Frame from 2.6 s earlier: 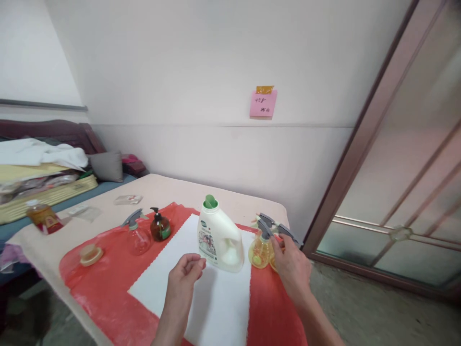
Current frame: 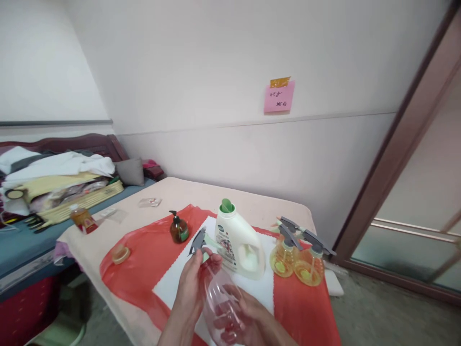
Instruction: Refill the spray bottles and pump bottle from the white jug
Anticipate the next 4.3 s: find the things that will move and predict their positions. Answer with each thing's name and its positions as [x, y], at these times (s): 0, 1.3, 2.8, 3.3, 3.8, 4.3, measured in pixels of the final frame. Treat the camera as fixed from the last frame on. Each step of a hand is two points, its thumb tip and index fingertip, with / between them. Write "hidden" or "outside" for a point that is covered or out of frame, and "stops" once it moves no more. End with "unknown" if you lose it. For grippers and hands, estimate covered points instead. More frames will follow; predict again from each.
white detergent jug: [238, 242] [238, 242] [274, 302] [274, 295] [271, 295] [267, 293]
pink translucent spray bottle: [223, 306] hidden [186, 311] stops
grey spray trigger head with tube: [199, 243] [110, 255] [112, 253] stops
left hand: [201, 249]/[210, 251] [121, 254]/[130, 253] [128, 251]/[138, 251] stops

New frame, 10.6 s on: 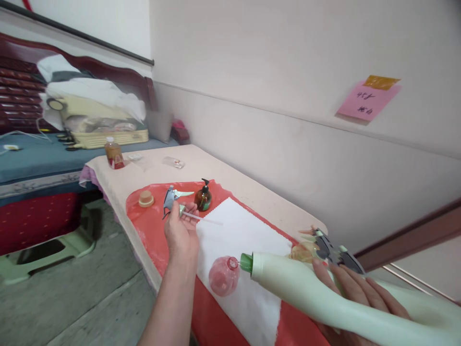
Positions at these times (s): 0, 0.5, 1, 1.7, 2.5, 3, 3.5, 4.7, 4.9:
white detergent jug: [328, 297] [327, 299] [312, 282] [262, 227] stops
pink translucent spray bottle: [224, 276] [224, 276] [224, 276] [224, 276] [253, 279] [268, 278] [270, 277] [296, 283] [297, 284]
grey spray trigger head with tube: [171, 198] [171, 198] [172, 199] [176, 198] [209, 197] [205, 203] [219, 207] [257, 227] [257, 227]
left hand: [176, 202]/[183, 203] [176, 202]/[183, 203] [177, 201]/[182, 203] [182, 201]/[189, 203] [213, 204]/[216, 206] [213, 209]/[215, 211] [225, 215]/[226, 216] [265, 237]/[266, 241] [265, 238]/[266, 241]
right hand: [340, 304]/[317, 269] [325, 305]/[319, 269] [296, 273]/[308, 272] [258, 259]/[273, 249] [247, 290]/[255, 265] [263, 299]/[268, 264] [265, 299]/[269, 263] [269, 290]/[282, 264] [269, 291]/[281, 264]

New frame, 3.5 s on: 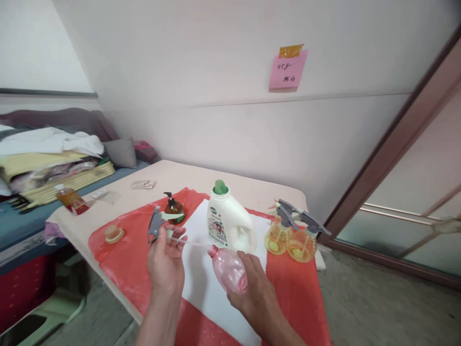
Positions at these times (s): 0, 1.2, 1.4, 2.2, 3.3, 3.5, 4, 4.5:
pink translucent spray bottle: [229, 269] [235, 269] [236, 269] [225, 266] stops
grey spray trigger head with tube: [158, 221] [202, 227] [202, 226] [184, 226] [185, 227] stops
left hand: [164, 227]/[170, 227] [207, 234]/[215, 236] [208, 235]/[215, 237] [192, 230]/[198, 232] [192, 231]/[198, 234] [192, 230]/[199, 232] [196, 233]/[199, 234] [192, 230]/[197, 233]
right hand: [238, 291]/[237, 254] [230, 282]/[239, 252] [228, 284]/[238, 252] [234, 288]/[239, 250] [238, 276]/[233, 252] [226, 302]/[238, 251] [234, 288]/[234, 250] [235, 291]/[233, 255]

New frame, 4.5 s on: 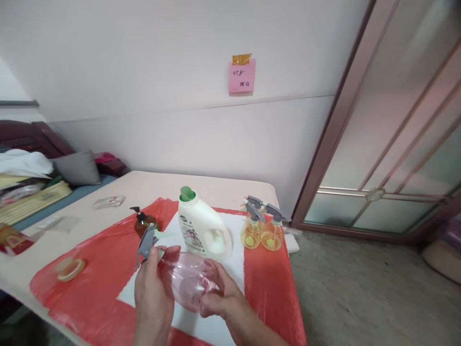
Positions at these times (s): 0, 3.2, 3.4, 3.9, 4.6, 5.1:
pink translucent spray bottle: [192, 279] [265, 260] stops
grey spray trigger head with tube: [148, 242] [269, 237] stops
green pump bottle: [145, 225] [160, 251] [203, 283] [199, 279] [196, 282] [197, 284]
black pump head with white tube: [138, 211] [122, 235] [175, 242] [166, 247] stops
left hand: [157, 246]/[165, 248] [133, 233]/[139, 230] [182, 253]/[186, 236] [177, 248]/[178, 243] [171, 250]/[175, 241] [165, 247]/[174, 240]
right hand: [203, 301]/[204, 262] [210, 271]/[198, 284] [227, 262]/[196, 274] [212, 277]/[208, 258] [213, 267]/[197, 275] [216, 263]/[191, 294]

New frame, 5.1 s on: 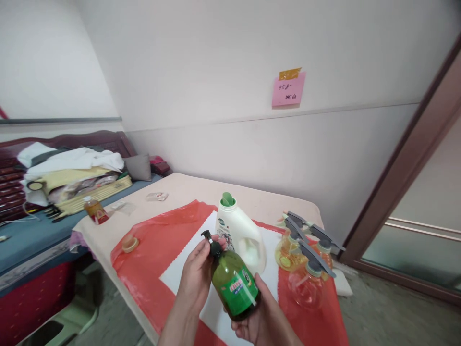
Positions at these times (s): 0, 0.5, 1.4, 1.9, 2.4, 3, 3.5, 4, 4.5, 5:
white detergent jug: [239, 232] [239, 232] [239, 232] [239, 232] [239, 232] [238, 234] [267, 277] [267, 296] [271, 286] [269, 280]
green pump bottle: [236, 284] [233, 284] [224, 295] [234, 281] [220, 281] [208, 282] stops
black pump head with white tube: [211, 242] [211, 241] [196, 238] [169, 244] [159, 246] [158, 246] [157, 247] stops
left hand: [210, 242]/[216, 238] [206, 240]/[213, 235] [195, 238]/[196, 238] [166, 238]/[171, 238] [156, 238]/[159, 237] [155, 238]/[158, 238] [153, 239]/[155, 239] [151, 241]/[154, 241] stops
right hand: [252, 272]/[226, 294] [248, 278]/[231, 277] [242, 298]/[229, 282] [234, 310]/[234, 269] unknown

